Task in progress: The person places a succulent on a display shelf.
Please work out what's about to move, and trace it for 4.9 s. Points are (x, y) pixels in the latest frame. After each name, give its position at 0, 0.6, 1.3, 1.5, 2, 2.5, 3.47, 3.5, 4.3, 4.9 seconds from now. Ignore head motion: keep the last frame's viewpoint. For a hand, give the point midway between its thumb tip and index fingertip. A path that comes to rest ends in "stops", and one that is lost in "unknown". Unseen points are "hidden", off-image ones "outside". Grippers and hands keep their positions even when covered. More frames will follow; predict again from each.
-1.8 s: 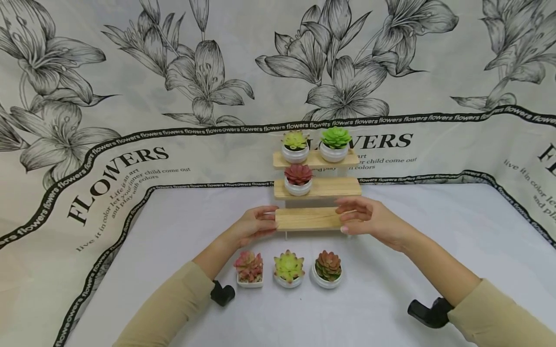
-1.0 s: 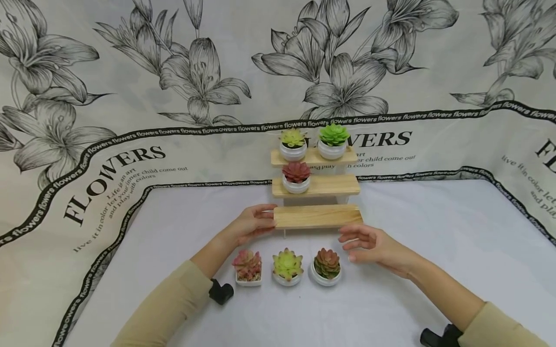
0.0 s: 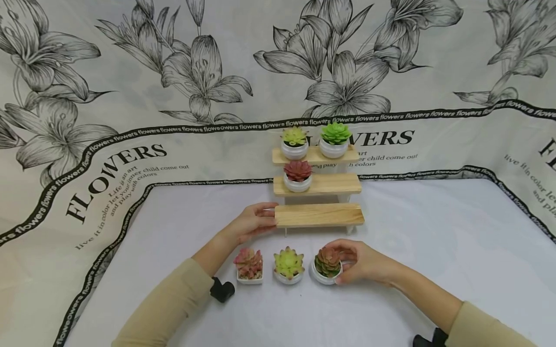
red-green succulent in round white pot: (328, 265) (326, 266) (328, 263) (331, 260) (337, 250) (348, 232) (349, 191) (349, 191) (343, 177) (340, 174)
right hand: (337, 264) (334, 265) (335, 263) (338, 260) (346, 249) (357, 230) (357, 191) (357, 191) (349, 177) (348, 173)

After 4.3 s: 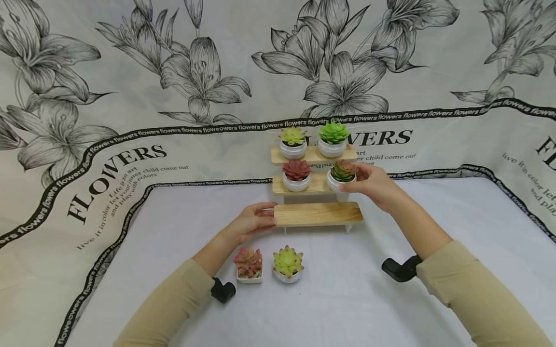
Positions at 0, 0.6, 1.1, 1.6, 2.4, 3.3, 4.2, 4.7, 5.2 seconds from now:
right hand: (348, 176) (346, 172) (347, 172) (352, 173) (369, 184) (356, 223) (309, 257) (297, 263) (295, 265)

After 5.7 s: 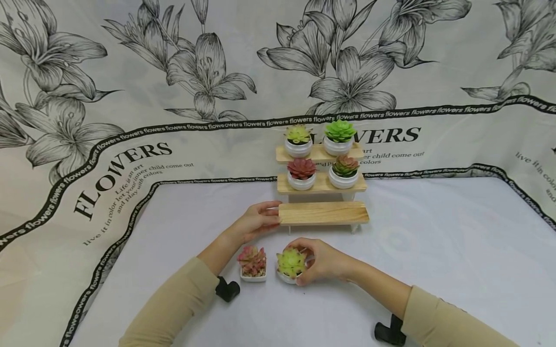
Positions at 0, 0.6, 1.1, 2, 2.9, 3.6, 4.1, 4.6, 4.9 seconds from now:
yellow-green succulent in round white pot: (291, 264) (297, 262) (302, 247) (304, 217) (300, 208) stops
right hand: (299, 265) (305, 263) (310, 247) (312, 215) (310, 207) (308, 206) (308, 207) (313, 206) (319, 205)

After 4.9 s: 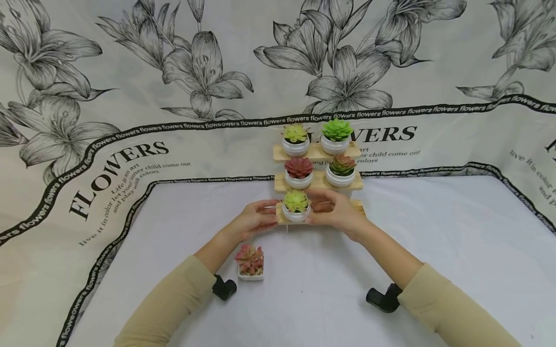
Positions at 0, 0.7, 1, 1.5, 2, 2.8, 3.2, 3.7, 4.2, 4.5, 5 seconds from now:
pink succulent in square white pot: (250, 262) (250, 262) (250, 262) (250, 262) (250, 262) (250, 262) (251, 263) (254, 263) (263, 262) (274, 259) (291, 251)
right hand: (315, 204) (329, 220) (323, 232) (302, 249) (277, 262) (262, 265) (261, 265) (264, 265) (273, 265) (284, 262) (299, 254)

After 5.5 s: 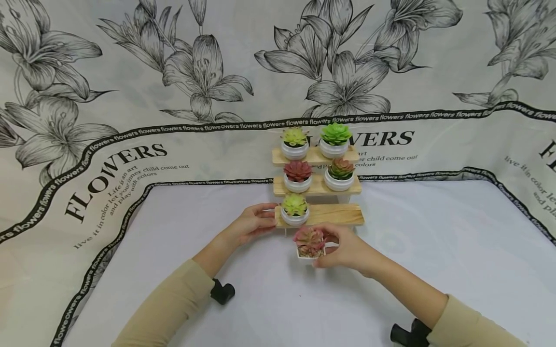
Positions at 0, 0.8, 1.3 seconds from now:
pink succulent in square white pot: (309, 244) (336, 214) (333, 208)
right hand: (317, 246) (345, 214) (343, 207)

